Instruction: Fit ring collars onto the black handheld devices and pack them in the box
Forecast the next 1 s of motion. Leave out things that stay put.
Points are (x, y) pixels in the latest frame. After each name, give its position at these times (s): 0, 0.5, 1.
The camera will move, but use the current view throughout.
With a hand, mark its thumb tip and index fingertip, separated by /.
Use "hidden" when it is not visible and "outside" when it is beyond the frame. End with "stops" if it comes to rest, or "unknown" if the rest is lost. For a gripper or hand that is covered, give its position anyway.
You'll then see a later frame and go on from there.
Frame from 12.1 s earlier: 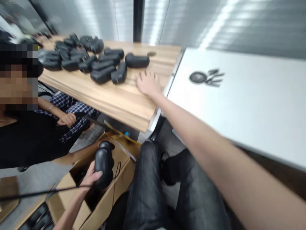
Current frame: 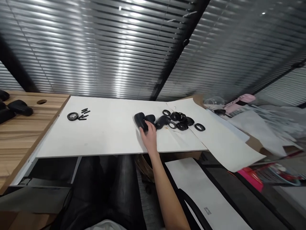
right hand: (141, 128)/(143, 121) (147, 128)/(149, 123) (149, 125)/(155, 122)

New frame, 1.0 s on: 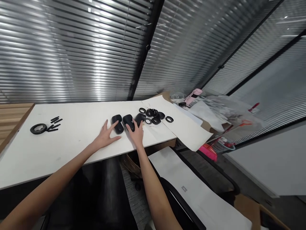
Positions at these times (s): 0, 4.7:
black handheld device: (117, 123) (53, 135)
black handheld device: (128, 122) (106, 110)

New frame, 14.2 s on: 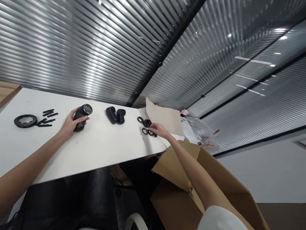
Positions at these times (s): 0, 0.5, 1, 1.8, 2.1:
black handheld device: (82, 116) (79, 116) (85, 119) (90, 127) (88, 129)
black ring collar: (152, 131) (100, 111) (93, 109) (98, 118) (98, 120)
left hand: (89, 117)/(83, 108) (83, 113)/(82, 111) (84, 109)/(88, 113) (91, 111)/(93, 117) (93, 112)/(93, 116)
right hand: (146, 128)/(150, 130) (101, 109)/(102, 106) (94, 107)/(92, 106) (96, 111)/(89, 111) (94, 113)/(86, 114)

